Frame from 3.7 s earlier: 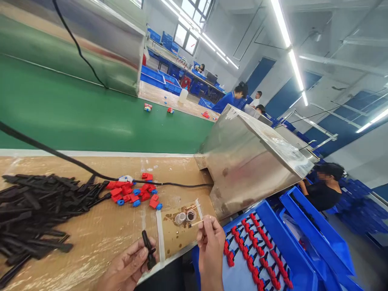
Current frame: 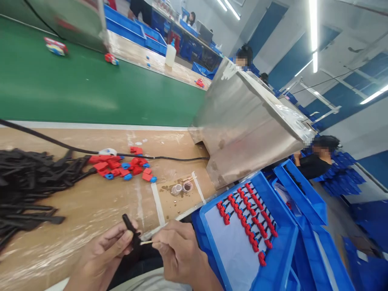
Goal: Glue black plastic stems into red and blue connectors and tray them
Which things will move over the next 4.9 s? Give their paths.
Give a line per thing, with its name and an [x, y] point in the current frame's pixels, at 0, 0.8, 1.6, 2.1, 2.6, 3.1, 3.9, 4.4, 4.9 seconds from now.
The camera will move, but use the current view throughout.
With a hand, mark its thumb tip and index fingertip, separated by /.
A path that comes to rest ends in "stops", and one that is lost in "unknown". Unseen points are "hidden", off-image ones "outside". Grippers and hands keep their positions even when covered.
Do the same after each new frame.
black plastic stem: [132, 232] [133, 226] [116, 227] [105, 228] [103, 226] [98, 226] [84, 218] [98, 230] [94, 232]
thin wooden glue stick: [149, 242] [195, 187] [186, 181] [180, 178] stops
red and blue connector: [149, 175] [149, 175] [149, 175] [148, 175] [139, 201] [129, 212] [133, 223] [135, 230] [127, 235]
right hand: [155, 247]/[145, 255] [202, 188]/[196, 187] [162, 185]/[158, 184] [141, 177]/[146, 178] [142, 193]/[138, 195] [129, 211]/[127, 208] unknown

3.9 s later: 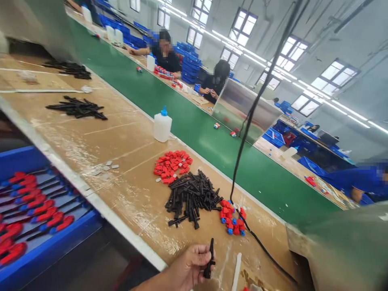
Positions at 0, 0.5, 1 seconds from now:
black plastic stem: [210, 258] [213, 281] [212, 281]
left hand: [214, 252]/[210, 257] [221, 278]/[209, 290] [221, 279]/[203, 289]

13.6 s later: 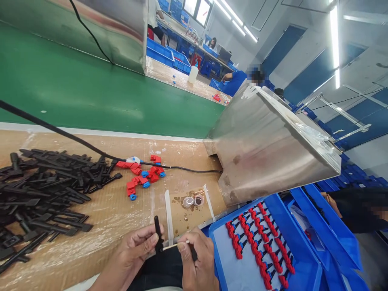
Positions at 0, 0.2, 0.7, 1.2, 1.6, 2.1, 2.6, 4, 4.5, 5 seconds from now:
thin wooden glue stick: [173, 246] [165, 252] [161, 254] [167, 253] [163, 253] [187, 247] [211, 204] [201, 200] stops
black plastic stem: [158, 234] [159, 233] [154, 234] [154, 238] [156, 240] [150, 239] [147, 237] hidden hidden hidden
red and blue connector: [132, 188] [132, 188] [132, 188] [132, 188] [132, 188] [132, 188] [132, 188] [136, 185] [135, 189] [123, 219]
left hand: [162, 235]/[166, 231] [163, 232]/[168, 229] [158, 232]/[164, 228] [160, 236]/[163, 236] [163, 239]/[164, 244] [155, 238]/[159, 235] [147, 237]/[151, 228] unknown
right hand: [183, 244]/[176, 249] [172, 263]/[164, 267] [164, 266]/[154, 274] [173, 256]/[165, 259] [170, 253]/[162, 256] [196, 244]/[186, 251] [214, 204]/[210, 205] [134, 193]/[134, 189] [137, 196]/[136, 197] [131, 215]/[130, 207]

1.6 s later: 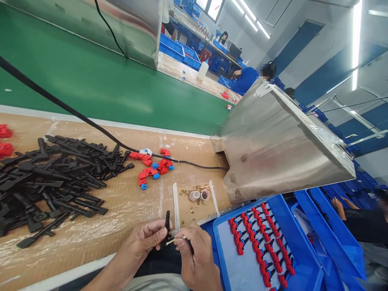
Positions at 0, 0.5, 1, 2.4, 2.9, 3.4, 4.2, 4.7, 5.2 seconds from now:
thin wooden glue stick: [173, 241] [195, 238] [217, 199] [208, 195] stops
black plastic stem: [167, 229] [161, 227] [157, 225] hidden hidden hidden [113, 228] [108, 230] [100, 238]
red and blue connector: [143, 179] [143, 179] [143, 179] [146, 176] [144, 180] [132, 207] [136, 220] [129, 218] [127, 233]
left hand: [174, 228]/[173, 233] [166, 227]/[169, 225] [158, 225]/[160, 217] unknown
right hand: [180, 242]/[172, 244] [204, 236]/[194, 242] [220, 200]/[216, 200] [145, 183]/[145, 180] [148, 187]/[148, 188] [145, 203]/[143, 196] [147, 212]/[143, 208] [146, 208]/[144, 213] [144, 219]/[137, 231]

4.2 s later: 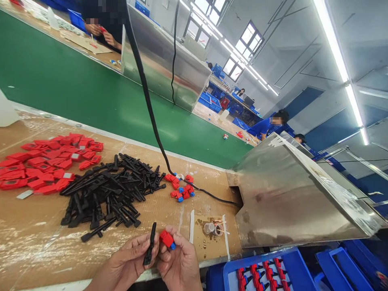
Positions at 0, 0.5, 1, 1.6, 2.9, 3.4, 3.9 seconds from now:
black plastic stem: [150, 243] [148, 243] [145, 249] [156, 251] [155, 236] [161, 249] [161, 253]
red and blue connector: [168, 240] [166, 235] [163, 248] [171, 256] hidden [178, 269] [172, 271]
left hand: [151, 242]/[157, 242] [150, 240]/[155, 241] [146, 246]/[150, 247] [161, 247]/[162, 250] [162, 229]/[161, 236] [165, 242]/[155, 259] [168, 245]/[157, 261]
right hand: [173, 234]/[167, 231] [177, 230]/[168, 236] [174, 240]/[160, 254] [176, 258]/[164, 259] unknown

